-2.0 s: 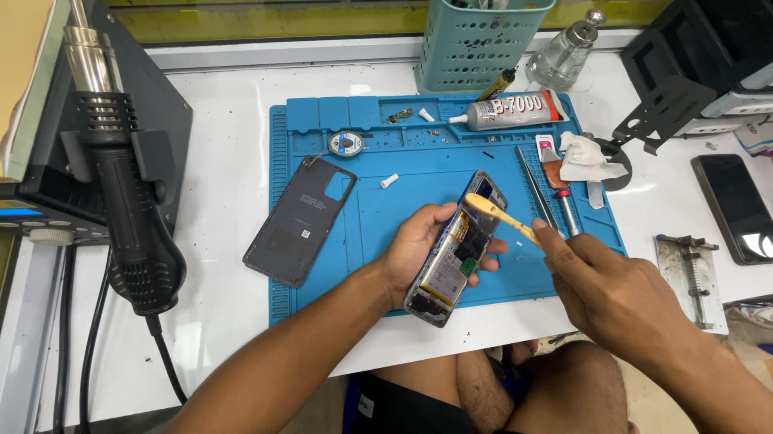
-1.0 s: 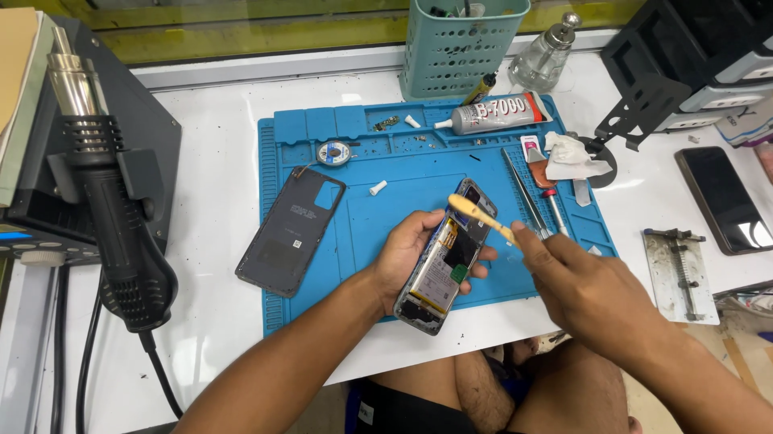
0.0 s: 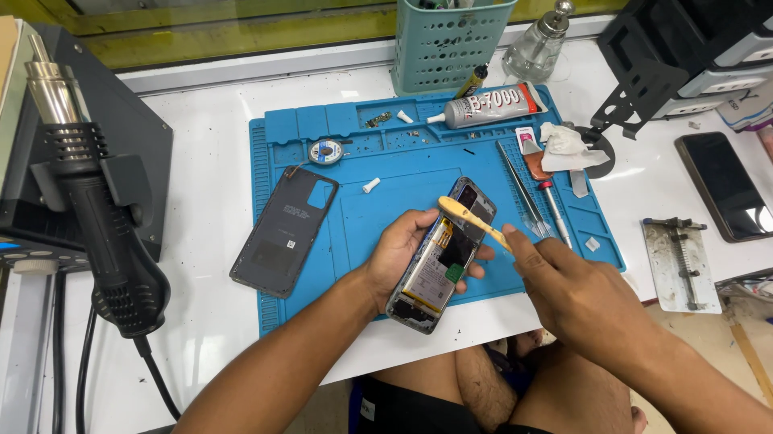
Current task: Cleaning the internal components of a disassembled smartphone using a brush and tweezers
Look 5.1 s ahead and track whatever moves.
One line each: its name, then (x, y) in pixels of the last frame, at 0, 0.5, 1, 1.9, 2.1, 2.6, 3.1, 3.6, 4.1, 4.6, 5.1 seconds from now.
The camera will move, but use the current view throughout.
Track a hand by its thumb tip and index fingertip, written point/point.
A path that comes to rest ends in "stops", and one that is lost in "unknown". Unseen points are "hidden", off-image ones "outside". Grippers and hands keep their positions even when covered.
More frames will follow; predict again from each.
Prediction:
opened smartphone with exposed battery: (442, 256) (441, 254) (440, 252) (418, 225) (390, 208) (386, 204) (389, 207) (362, 190) (365, 191) (366, 189) (378, 197)
yellow toothbrush: (486, 228) (482, 234) (462, 274) (438, 243) (432, 272) (422, 260) (412, 256) (410, 279) (414, 285) (423, 286) (402, 272)
left hand: (436, 211)/(486, 227) (427, 195)/(485, 231) (404, 186)/(480, 225) (363, 180)/(433, 191) (337, 168)/(397, 170) (347, 164)/(394, 162) (352, 172)/(397, 162) (317, 157)/(368, 144) (315, 159)/(379, 144) (316, 161)/(385, 139) (336, 167)/(397, 147)
right hand: (537, 273)/(511, 231) (525, 283)/(506, 239) (520, 321)/(487, 274) (477, 298)/(462, 247) (473, 330)/(457, 276) (457, 316)/(445, 264) (433, 308)/(432, 263) (433, 331)/(433, 285) (433, 339)/(436, 292) (440, 340)/(443, 293) (430, 322)/(425, 281)

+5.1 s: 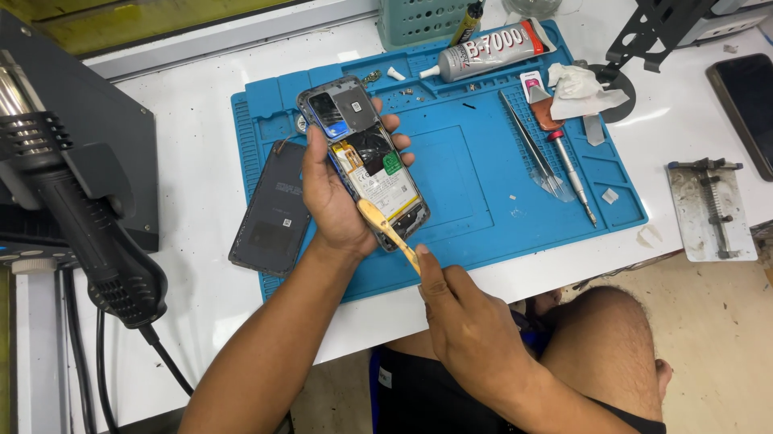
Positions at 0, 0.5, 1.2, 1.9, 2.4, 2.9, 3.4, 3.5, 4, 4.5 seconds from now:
opened smartphone with exposed battery: (364, 163) (359, 157) (378, 159) (404, 176) (383, 160) (388, 161) (406, 177) (411, 182) (415, 183) (421, 189)
yellow toothbrush: (399, 241) (455, 243) (485, 241) (465, 215) (478, 259) (493, 250) (474, 245) (476, 233) (501, 228) (487, 261)
left hand: (313, 133)/(379, 105) (300, 125)/(378, 99) (323, 125)/(397, 102) (389, 149)/(438, 125) (371, 141)/(415, 112) (372, 141)/(419, 109) (390, 156)/(439, 131) (398, 162)/(448, 139) (402, 162)/(452, 140) (406, 170)/(457, 149)
right hand: (432, 290)/(423, 248) (475, 291)/(476, 247) (495, 296)/(505, 248) (475, 271)/(482, 225) (486, 314)/(499, 267) (506, 303)/(513, 256) (482, 296)/(492, 251) (485, 283)/(493, 241) (505, 285)/(519, 239) (493, 310)/(506, 270)

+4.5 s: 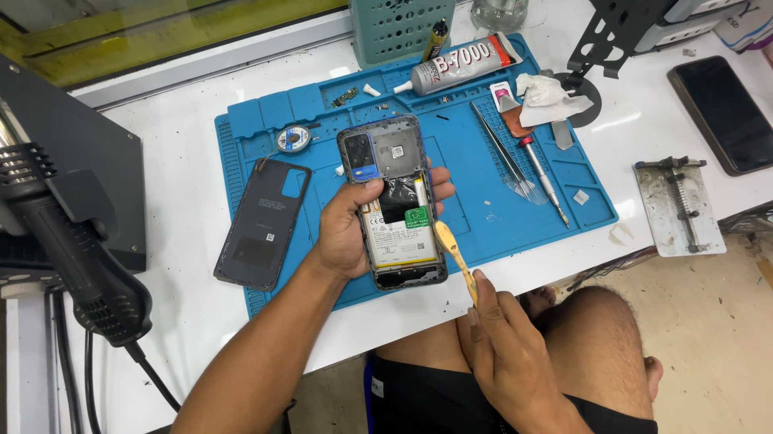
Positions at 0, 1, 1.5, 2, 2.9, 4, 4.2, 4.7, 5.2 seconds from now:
opened smartphone with exposed battery: (394, 201) (373, 186) (396, 204) (379, 189) (412, 218) (421, 257) (420, 260) (426, 269) (432, 284)
yellow toothbrush: (464, 268) (462, 292) (464, 272) (459, 290) (466, 236) (510, 241) (505, 247) (533, 239) (496, 228)
left hand: (377, 184)/(427, 161) (351, 169)/(396, 140) (380, 185)/(427, 162) (361, 172)/(402, 142) (403, 199)/(445, 178) (426, 234)/(455, 215) (426, 238)/(456, 219) (440, 250)/(458, 231) (444, 265)/(465, 252)
right hand: (473, 315)/(482, 275) (478, 354)/(477, 306) (482, 333)/(478, 291) (473, 347)/(474, 303) (473, 298)/(482, 253) (549, 285)/(532, 242) (545, 294)/(531, 246) (571, 292)/(560, 247) (535, 276)/(518, 229)

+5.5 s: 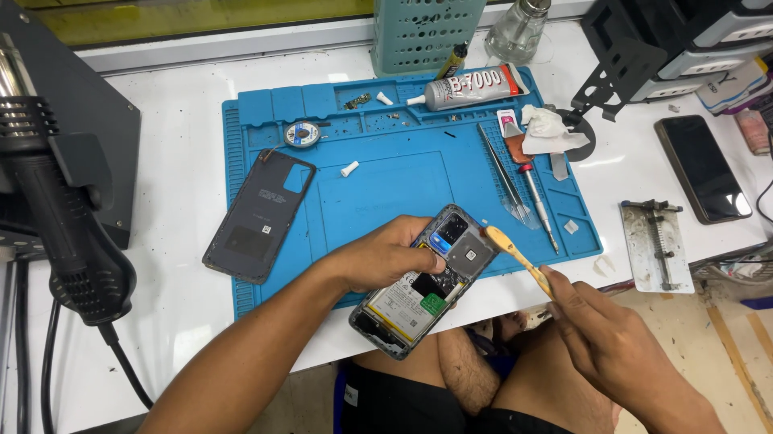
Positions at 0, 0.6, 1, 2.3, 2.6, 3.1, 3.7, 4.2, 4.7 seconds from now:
opened smartphone with exposed battery: (424, 282) (441, 280) (439, 269) (421, 265) (419, 263) (421, 259) (418, 257) stops
yellow toothbrush: (528, 265) (497, 237) (474, 257) (475, 226) (473, 219) (488, 205) (466, 221) (456, 236) (472, 219)
left hand: (441, 265)/(452, 260) (457, 262)/(488, 239) (443, 266)/(474, 225) (402, 179)/(475, 227) (400, 176)/(475, 230) (402, 177)/(476, 227) (402, 177)/(469, 227) (394, 173)/(455, 240) (396, 175)/(471, 226)
right hand: (558, 316)/(548, 271) (525, 291)/(519, 247) (516, 309)/(499, 264) (495, 282)/(491, 232) (492, 276)/(490, 227) (507, 260)/(506, 215) (494, 275)/(486, 228) (487, 286)/(472, 241) (491, 275)/(491, 228)

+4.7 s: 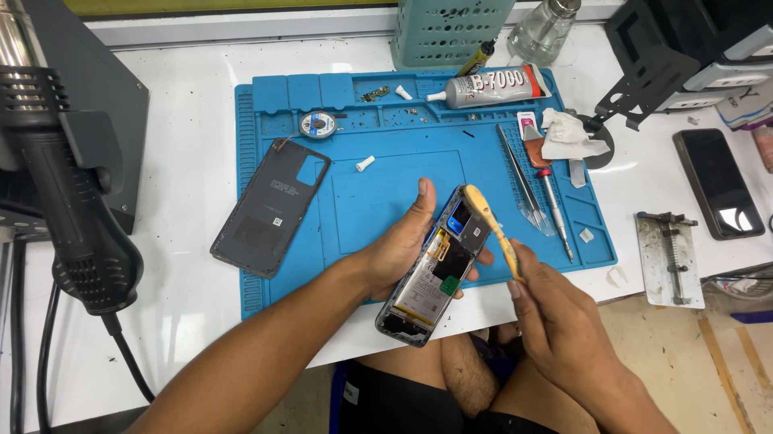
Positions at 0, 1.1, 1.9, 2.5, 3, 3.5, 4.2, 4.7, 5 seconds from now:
yellow toothbrush: (498, 231) (474, 262) (488, 230) (515, 243) (489, 228) (518, 241) (510, 250) (517, 251) (517, 232)
left hand: (424, 181)/(495, 238) (431, 186)/(491, 264) (437, 195)/(496, 244) (435, 186)/(493, 224) (429, 185)/(489, 235) (439, 194)/(495, 226) (464, 210)/(497, 214) (470, 240)/(499, 223) (471, 238)/(495, 205)
right hand: (515, 291)/(517, 242) (499, 311)/(494, 268) (509, 285)/(507, 237) (529, 295)/(531, 254) (510, 279)/(505, 235) (537, 290)/(530, 248) (519, 300)/(520, 258) (523, 305)/(522, 261) (520, 285)/(521, 240)

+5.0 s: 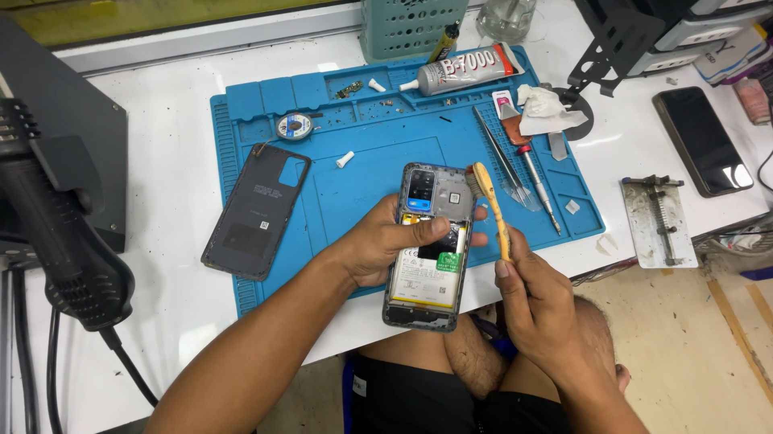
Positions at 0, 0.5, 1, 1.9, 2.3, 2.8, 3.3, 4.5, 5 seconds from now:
opened smartphone with exposed battery: (429, 247) (405, 210) (404, 214) (395, 209) (369, 188) (373, 195) (383, 204) (395, 198) (395, 199)
yellow toothbrush: (498, 213) (473, 251) (470, 250) (463, 247) (453, 278) (408, 285) (400, 260) (434, 303) (442, 301)
left hand: (448, 224)/(473, 189) (412, 174)/(429, 155) (386, 162)/(436, 163) (366, 156)/(423, 157) (319, 137)/(385, 134) (296, 147)/(380, 139) (309, 147)/(388, 148) (346, 138)/(407, 147) (355, 139)/(408, 146)
right hand: (505, 266)/(503, 221) (484, 301)/(479, 256) (485, 304)/(480, 256) (475, 299)/(472, 255) (462, 332)/(461, 285) (423, 341)/(423, 295) (419, 312)/(417, 264) (455, 345)/(450, 298) (465, 337)/(452, 296)

